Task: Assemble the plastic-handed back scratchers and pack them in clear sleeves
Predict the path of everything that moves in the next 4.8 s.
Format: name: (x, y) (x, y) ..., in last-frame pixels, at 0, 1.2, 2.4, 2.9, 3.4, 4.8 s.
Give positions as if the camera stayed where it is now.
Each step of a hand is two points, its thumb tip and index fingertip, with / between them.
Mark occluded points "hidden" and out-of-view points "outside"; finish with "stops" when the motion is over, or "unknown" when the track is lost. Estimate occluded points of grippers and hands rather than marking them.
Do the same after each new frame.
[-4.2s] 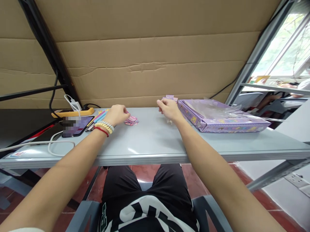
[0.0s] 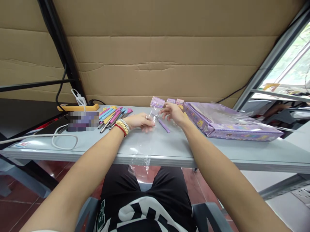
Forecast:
clear plastic sleeve: (147, 139) (131, 152) (145, 152) (152, 157) (149, 160) (147, 104)
purple paper label: (157, 102) (155, 114) (171, 101) (140, 103) hidden (136, 119)
left hand: (157, 126)/(152, 128) (155, 117)/(153, 118) (154, 120)/(152, 115) (140, 106)/(139, 103) unknown
right hand: (163, 107)/(161, 109) (160, 114)/(158, 112) (171, 98)/(174, 101) (154, 116)/(157, 114) (157, 126)/(158, 122) (165, 115)/(164, 105)

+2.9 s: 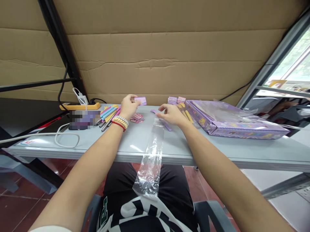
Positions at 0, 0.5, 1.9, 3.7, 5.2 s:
purple telescopic back scratcher: (162, 121) (162, 121) (162, 121) (162, 121) (161, 106)
clear plastic sleeve: (153, 155) (150, 158) (148, 102) (224, 109) hidden
purple paper label: (140, 101) hidden (137, 117) stops
purple handle grip: (166, 126) (166, 126) (166, 126) (166, 126) (153, 110)
right hand: (155, 115)/(157, 112) (158, 124)/(159, 120) (166, 113)/(164, 103) (214, 94)/(222, 98) (156, 101)/(160, 105)

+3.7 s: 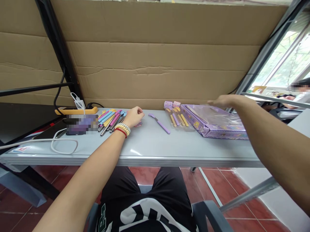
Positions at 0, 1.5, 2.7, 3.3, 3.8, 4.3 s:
purple telescopic back scratcher: (159, 123) (159, 110) (170, 103) (208, 81) (219, 88) (227, 82)
purple handle grip: (164, 128) (151, 115) (132, 109) (155, 116) (156, 116) (130, 102)
left hand: (143, 114)/(142, 114) (153, 115)/(152, 117) (133, 111)/(130, 113) (162, 118)/(158, 116) (166, 120)/(153, 124) (130, 102)/(132, 108)
right hand: (206, 99)/(213, 103) (155, 106)/(159, 110) (209, 89)/(199, 95) (167, 94)/(166, 110) (166, 98)/(175, 110) (187, 93)/(192, 104)

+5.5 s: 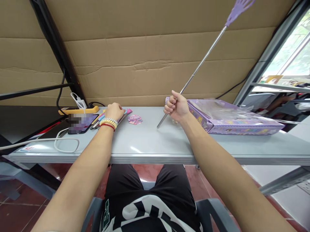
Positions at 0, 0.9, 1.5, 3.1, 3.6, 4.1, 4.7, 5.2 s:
purple telescopic back scratcher: (203, 60) (180, 100) (161, 105) (121, 118) stops
purple telescopic back scratcher: hidden hidden hidden hidden hidden hidden (171, 107) (181, 106)
clear plastic sleeve with label: hidden hidden hidden hidden hidden hidden (168, 104) (178, 103)
left hand: (125, 110)/(123, 110) (153, 112)/(145, 119) (147, 112)/(140, 119) unknown
right hand: (171, 88)/(176, 103) (201, 85)/(187, 98) (189, 85)/(178, 93) (160, 96)/(155, 105) (156, 115)/(155, 118) (174, 113)/(176, 110) (171, 108)/(175, 111) (179, 107)/(183, 109)

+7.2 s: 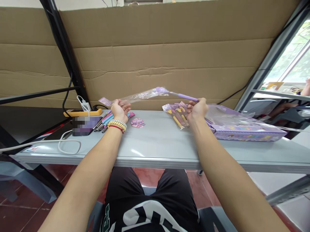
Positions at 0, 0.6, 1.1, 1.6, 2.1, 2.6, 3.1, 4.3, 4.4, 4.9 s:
purple telescopic back scratcher: (177, 94) (185, 89) (154, 101) (167, 107) (174, 105) (187, 101) (191, 103) (197, 98) (198, 98) (193, 100)
clear plastic sleeve with label: (134, 98) (167, 140) stops
purple handle grip: (187, 98) (182, 96) (153, 112) (157, 114) (153, 112) (160, 118) (162, 118) (165, 116) (165, 116) (161, 118)
left hand: (118, 100)/(120, 100) (153, 113)/(146, 112) (160, 113)/(156, 117) (160, 115)/(157, 118) (155, 113)/(149, 120) (168, 122)/(164, 120) (171, 121)/(161, 125) (172, 117)/(164, 123) (172, 117)/(164, 123) (167, 124)/(164, 119)
right hand: (197, 99)/(196, 101) (174, 102)/(178, 100) (150, 125)/(155, 126) (159, 110)/(160, 111) (184, 92)/(187, 99) (167, 101)/(175, 112) (168, 101)/(179, 110) (170, 99)/(183, 107) (171, 100)/(184, 107) (163, 105)/(173, 112)

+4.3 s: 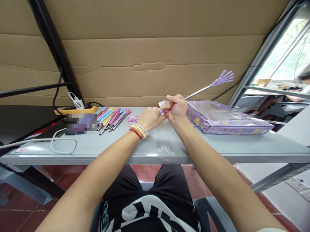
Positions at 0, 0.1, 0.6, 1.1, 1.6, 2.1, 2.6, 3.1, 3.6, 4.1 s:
purple telescopic back scratcher: (194, 94) (194, 93) (189, 95) (194, 94) (203, 91) (193, 96) (198, 93) (207, 93) (208, 86) (225, 88)
purple handle grip: (161, 113) (162, 112) (157, 114) (157, 116) (157, 111) (153, 113) (156, 116) (157, 114) (154, 114) (128, 100)
left hand: (169, 114)/(161, 119) (169, 114)/(160, 119) (164, 120)/(161, 115) (166, 119)/(159, 120) (167, 115)/(153, 118) (164, 118)/(152, 120) (165, 121)/(159, 120) (169, 117)/(154, 121) (166, 120)/(155, 120) (129, 98)/(131, 106)
right hand: (167, 95)/(180, 103) (168, 96)/(180, 103) (160, 101)/(170, 108) (158, 100)/(172, 107) (163, 94)/(177, 102) (166, 94)/(174, 106) (160, 100)/(171, 110) (172, 93)/(179, 106) (162, 94)/(165, 109) (200, 84)/(191, 103)

